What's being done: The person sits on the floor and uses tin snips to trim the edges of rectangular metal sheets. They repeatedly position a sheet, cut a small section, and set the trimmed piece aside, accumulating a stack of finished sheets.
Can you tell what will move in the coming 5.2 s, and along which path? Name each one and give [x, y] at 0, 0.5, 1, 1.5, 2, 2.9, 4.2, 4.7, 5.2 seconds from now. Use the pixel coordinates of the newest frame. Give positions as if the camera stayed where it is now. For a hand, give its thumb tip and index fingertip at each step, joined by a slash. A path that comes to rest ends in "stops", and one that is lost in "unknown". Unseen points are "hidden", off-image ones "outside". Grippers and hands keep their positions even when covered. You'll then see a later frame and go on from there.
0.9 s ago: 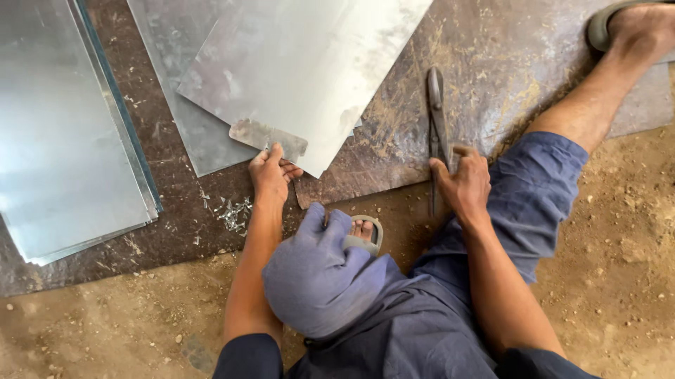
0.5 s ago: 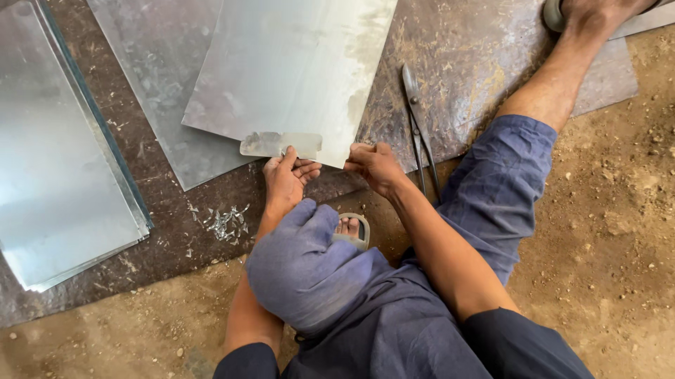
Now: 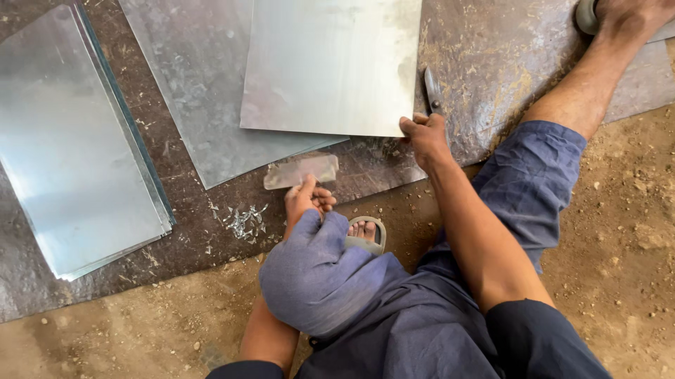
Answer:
rectangular metal sheet: [332, 47] [354, 42] [244, 40] [224, 56] [134, 141] [70, 151] [76, 145] stops
rectangular metal sheet: [206, 79] [206, 79] [206, 79] [206, 79] [206, 79] [206, 79] [206, 79] [232, 61] [243, 69]
small notched metal template: [301, 172] [340, 185] stops
left hand: [311, 174]/[322, 184] [340, 156]/[321, 129] [323, 127]/[314, 119] [266, 126]/[257, 122] [192, 208]/[195, 210] [128, 222]/[110, 250] [261, 222]/[247, 207] [324, 170]/[318, 155] [312, 171]/[297, 147]
right hand: [397, 122]/[393, 122] [436, 132]/[435, 119] [325, 174]/[313, 129] [473, 155]/[472, 154] [474, 155]/[480, 155] [475, 181]/[469, 182] [358, 133]/[357, 127] [358, 128]/[356, 123] [362, 139]/[362, 134]

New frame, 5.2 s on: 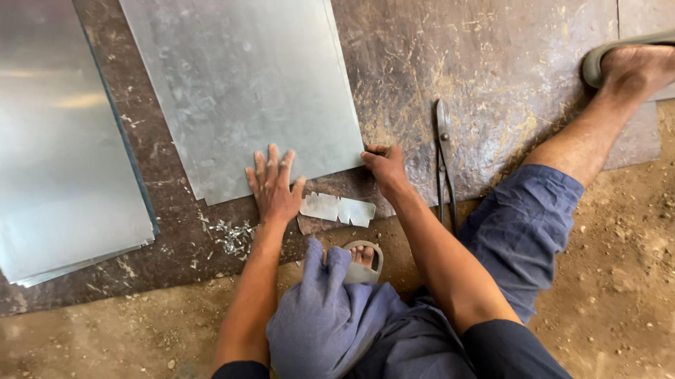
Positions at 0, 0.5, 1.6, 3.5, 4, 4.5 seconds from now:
rectangular metal sheet: [251, 79] [256, 84] [269, 103] [286, 105] stops
small notched metal template: [337, 210] [339, 212] [351, 182] stops
left hand: [304, 180]/[292, 155] [342, 215]/[346, 204] [346, 199]/[352, 187] [406, 284]/[433, 275] [457, 335]/[465, 325] [464, 363]/[474, 356]
right hand: [359, 154]/[359, 149] [371, 167]/[371, 162] [369, 192]/[373, 176] unknown

